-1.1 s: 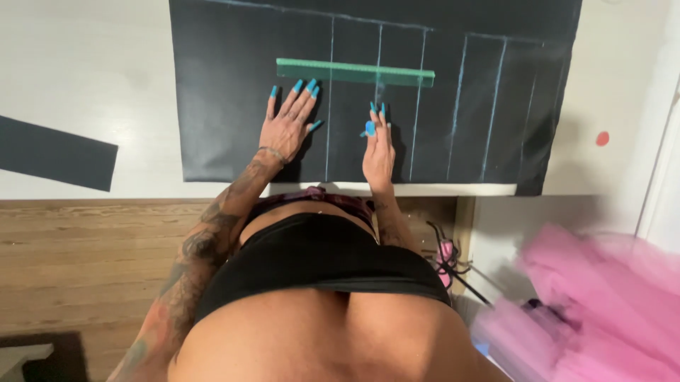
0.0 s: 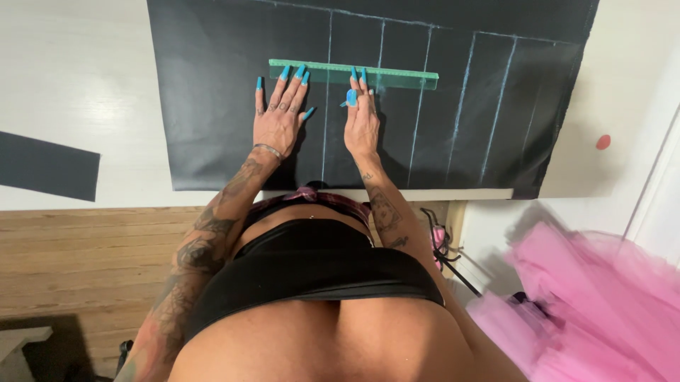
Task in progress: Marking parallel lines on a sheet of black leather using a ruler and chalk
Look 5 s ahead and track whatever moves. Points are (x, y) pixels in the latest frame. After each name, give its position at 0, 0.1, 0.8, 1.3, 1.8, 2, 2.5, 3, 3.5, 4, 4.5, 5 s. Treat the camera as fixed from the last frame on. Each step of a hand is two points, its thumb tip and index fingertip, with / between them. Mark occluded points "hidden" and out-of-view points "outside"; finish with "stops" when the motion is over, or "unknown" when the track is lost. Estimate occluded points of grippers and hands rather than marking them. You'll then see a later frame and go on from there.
green transparent ruler: (354, 74) (354, 74) (351, 77) (276, 76) (252, 70) (252, 72) (244, 72) stops
blue tailor's chalk: (351, 98) (352, 97) (349, 100) (383, 105) (340, 104) (340, 102) (333, 106) (334, 110) (336, 106) stops
left hand: (305, 112)/(305, 82) (305, 112)/(305, 82) (305, 112)/(304, 83) (241, 108)/(230, 76) (240, 93)/(233, 58) (255, 94)/(250, 63) (244, 97)/(237, 64) (247, 98)/(240, 66) (248, 100)/(242, 67) (261, 106)/(259, 75) stops
right hand: (353, 100)/(354, 80) (353, 100)/(354, 80) (351, 102)/(351, 83) (385, 108)/(386, 87) (343, 109)/(342, 88) (341, 105)/(342, 84) (337, 108)/(334, 86) (337, 109)/(338, 88) (338, 106)/(337, 98) (343, 105)/(342, 90) (338, 106)/(335, 100) (337, 106)/(336, 102)

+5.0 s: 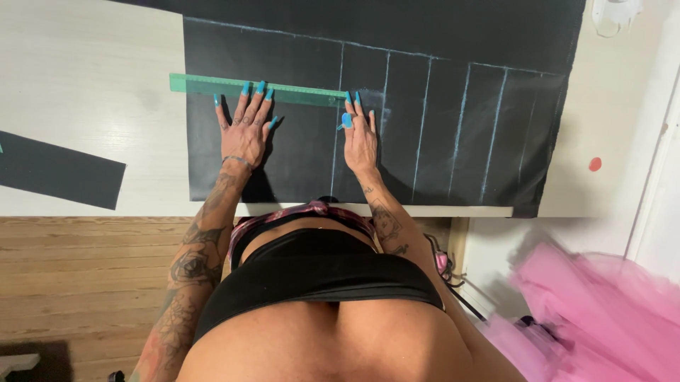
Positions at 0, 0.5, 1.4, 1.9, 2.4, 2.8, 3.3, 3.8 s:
blue tailor's chalk: (346, 121) (347, 119) (390, 113) (432, 123) (648, 279) hidden hidden hidden
right hand: (345, 122)/(343, 119) (347, 121)/(343, 120) (383, 114)/(381, 109) (418, 146)/(405, 154) (665, 263)/(678, 263) (516, 202)/(514, 206) (583, 183)/(601, 187) (552, 171)/(550, 143)

